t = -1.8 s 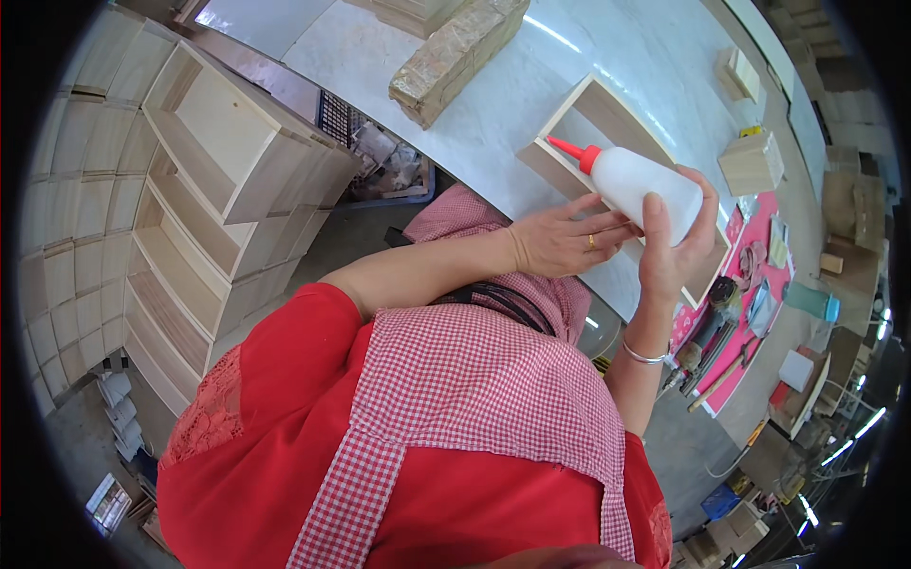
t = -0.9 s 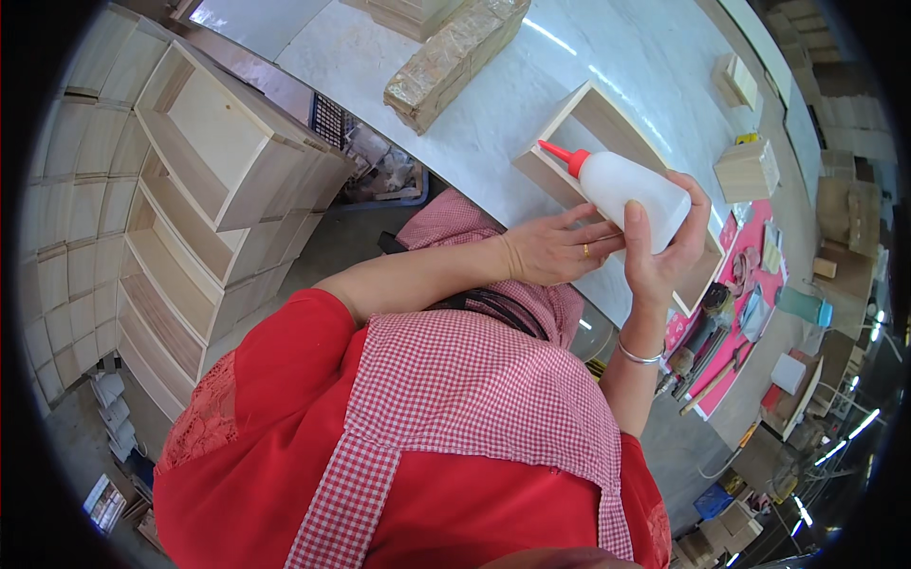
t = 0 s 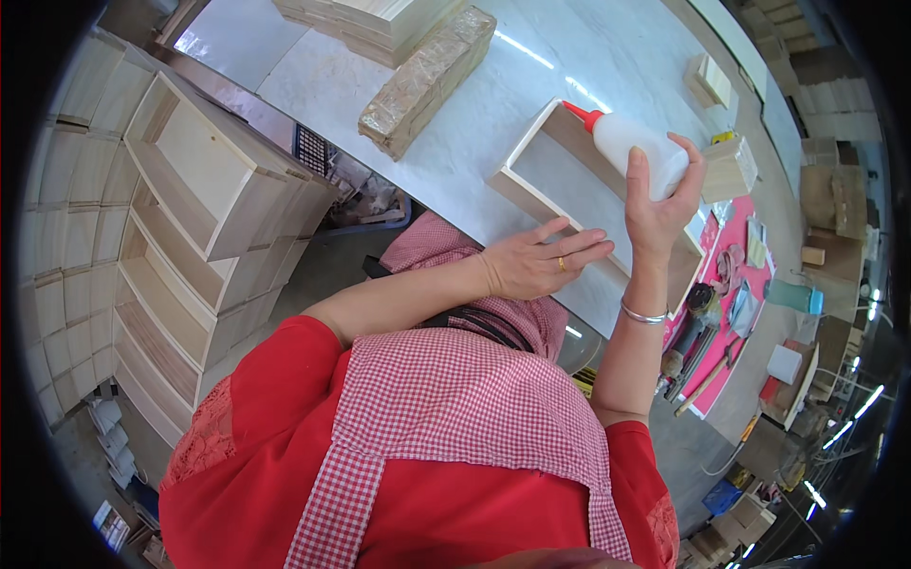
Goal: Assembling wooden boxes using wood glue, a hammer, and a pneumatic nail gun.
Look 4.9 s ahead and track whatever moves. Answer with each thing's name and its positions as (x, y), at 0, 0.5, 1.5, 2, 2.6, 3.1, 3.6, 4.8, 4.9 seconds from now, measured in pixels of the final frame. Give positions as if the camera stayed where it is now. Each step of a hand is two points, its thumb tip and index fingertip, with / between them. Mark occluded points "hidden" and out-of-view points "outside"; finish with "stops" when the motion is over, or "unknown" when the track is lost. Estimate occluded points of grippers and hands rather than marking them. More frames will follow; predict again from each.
white glue bottle with red nozzle: (635, 151) (684, 212) (730, 308) (720, 335) (699, 368) (596, 239) (617, 259) (694, 377) (696, 372)
left hand: (572, 269)/(574, 265) (566, 268)/(569, 262) (555, 268)/(562, 253) (555, 266)/(562, 251) (556, 262)/(562, 251) (555, 280)/(568, 269) (552, 286)/(563, 276) unknown
right hand: (632, 152)/(673, 137) (684, 212)/(718, 205) (730, 305)/(749, 309) (722, 332)/(741, 334) (703, 370)/(721, 369) (597, 240)/(642, 220) (618, 259)/(662, 244) (697, 376)/(713, 378) (698, 373)/(714, 374)

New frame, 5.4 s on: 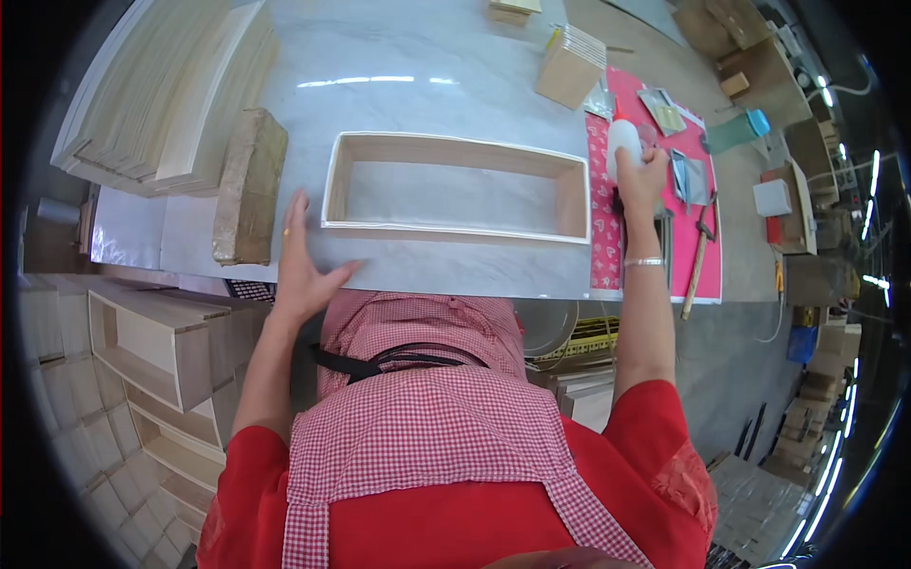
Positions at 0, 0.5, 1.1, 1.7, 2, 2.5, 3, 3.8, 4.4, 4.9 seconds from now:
rectangular wooden box frame: (457, 188) (468, 186) (479, 106) (518, 95) (517, 94) (515, 99) (511, 96) (395, 162) (384, 156) (409, 162)
hammer with wooden handle: (699, 262) (699, 262) (699, 262) (703, 250) (782, 170) (795, 159) (799, 179) (703, 266) stops
thin plywood panel: hidden hidden hidden hidden hidden hidden hidden hidden (608, 408) (643, 410)
left hand: (349, 258)/(302, 195) (387, 233)/(357, 135) (486, 98)/outside (557, 84)/outside (556, 84)/outside (555, 88)/outside (552, 81)/outside (294, 231)/(261, 158) (300, 221)/(270, 168) (290, 232)/(271, 183)
right hand: (625, 150)/(645, 155) (646, 212)/(612, 207) (685, 241)/(691, 238) (686, 256)/(690, 263) (737, 229)/(762, 193) (734, 255)/(763, 191) (726, 255)/(753, 197) (691, 272)/(695, 276) (617, 388)/(626, 422) (644, 393)/(660, 421)

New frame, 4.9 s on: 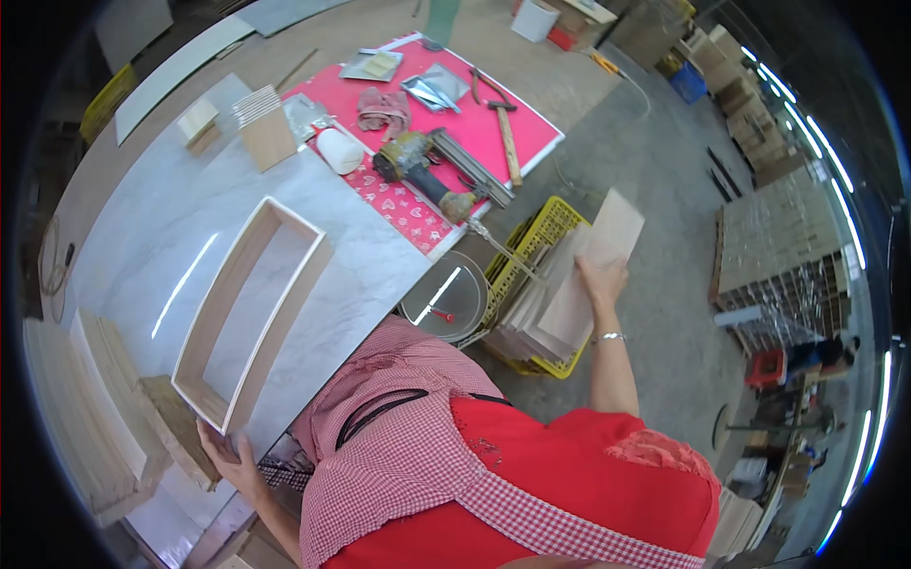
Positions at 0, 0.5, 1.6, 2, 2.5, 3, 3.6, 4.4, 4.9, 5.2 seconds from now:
rectangular wooden box frame: (252, 313) (299, 349) stops
thin plywood panel: (594, 267) (291, 375) (229, 344) (233, 335) (238, 327) (242, 312) (271, 310) (264, 317) stops
yellow pneumatic nail gun: (433, 168) (433, 168) (433, 168) (433, 168) (433, 168) (433, 168) (433, 168) (415, 157) (443, 176) (421, 217)
left hand: (237, 439)/(198, 424) (269, 421)/(273, 390) (241, 424)/(231, 426) (236, 430)/(230, 432) (237, 436)/(230, 436) (228, 425)/(220, 425) (238, 426)/(231, 424) (339, 288)/(290, 253) (347, 273)/(309, 232) (349, 270)/(313, 229)
right hand: (578, 258)/(617, 258) (389, 363)/(289, 317) (288, 287)/(207, 276) (290, 296)/(217, 279) (266, 284)/(221, 251) (346, 226)/(345, 221) (390, 241)/(391, 236) (420, 190)/(428, 152) (454, 198)/(464, 190) (433, 235)/(450, 225)

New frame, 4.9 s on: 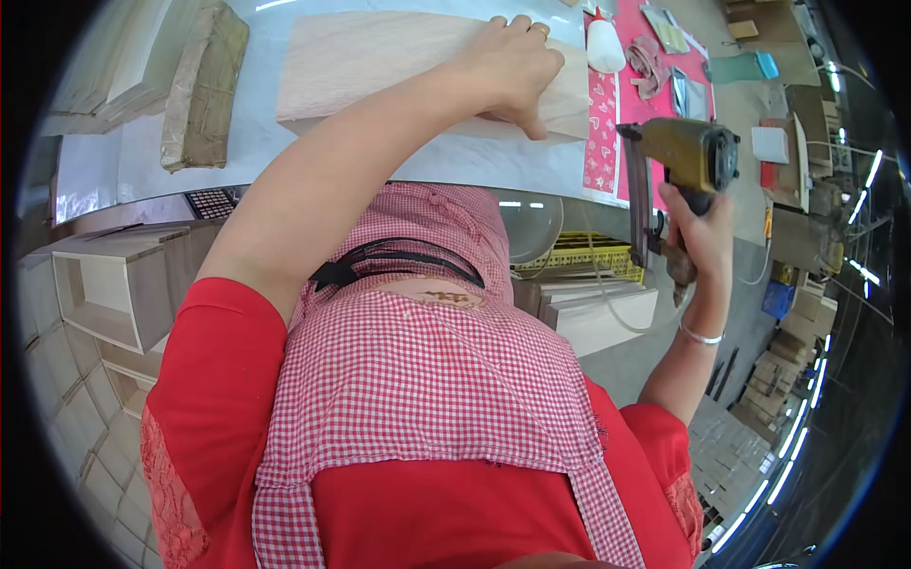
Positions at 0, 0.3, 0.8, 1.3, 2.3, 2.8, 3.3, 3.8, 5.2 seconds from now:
rectangular wooden box frame: (463, 125) (463, 125) (463, 125) (463, 125) (404, 119) hidden hidden hidden (429, 107)
thin plywood panel: (434, 64) (434, 64) (434, 64) (434, 64) (438, 63) (422, 61) (377, 56) (378, 52) (488, 79)
yellow pneumatic nail gun: (680, 171) (665, 179) (661, 179) (670, 172) (617, 141) (604, 136) (417, 110) (426, 103) (612, 204)
left hand: (529, 125)/(539, 64) (536, 126)/(547, 67) (539, 129)/(539, 72) (479, 129)/(474, 35) (383, 114)/(371, 39) (365, 112)/(352, 38) (341, 118)/(337, 56) (349, 100)/(329, 46) outside
right hand: (663, 189)/(668, 192) (650, 197)/(658, 205) (641, 201)/(647, 204) (641, 193)/(651, 208) (601, 176)/(617, 181) (583, 167)/(599, 175) (435, 164)/(468, 155) (442, 162)/(471, 147) (592, 248)/(607, 215)

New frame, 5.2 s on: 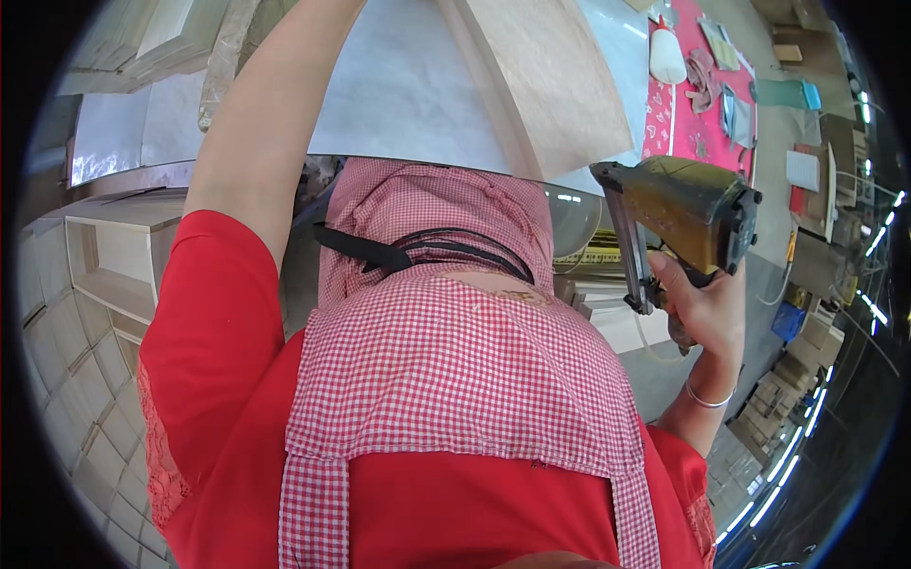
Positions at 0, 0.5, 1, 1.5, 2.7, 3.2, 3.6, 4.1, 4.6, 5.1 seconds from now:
rectangular wooden box frame: (491, 92) (496, 101) (498, 99) (512, 133) (543, 111) (554, 107) (528, 102) (491, 95) (499, 89) (478, 99)
thin plywood panel: (548, 71) (550, 81) (553, 82) (520, 71) (557, 82) (570, 84) (563, 83) (592, 62) (598, 62) (533, 46)
yellow pneumatic nail gun: (680, 220) (680, 205) (691, 213) (723, 188) (703, 207) (697, 191) (699, 188) (670, 181) (670, 190) (627, 124)
left hand: outside outside outside (385, 74)/(333, 87) (569, 130)/(572, 63) (539, 137)/(551, 64) (521, 137)/(539, 45) (513, 147)/(504, 25) (521, 145)/(514, 32) (501, 154)/(453, 22)
right hand: (651, 258)/(666, 226) (656, 241)/(669, 216) (661, 246)/(675, 219) (697, 210)/(704, 223) (677, 230)/(688, 225) (672, 212)/(677, 213) (666, 215)/(674, 214) (643, 227)/(651, 194) (624, 249)/(637, 218) (590, 181)/(609, 161)

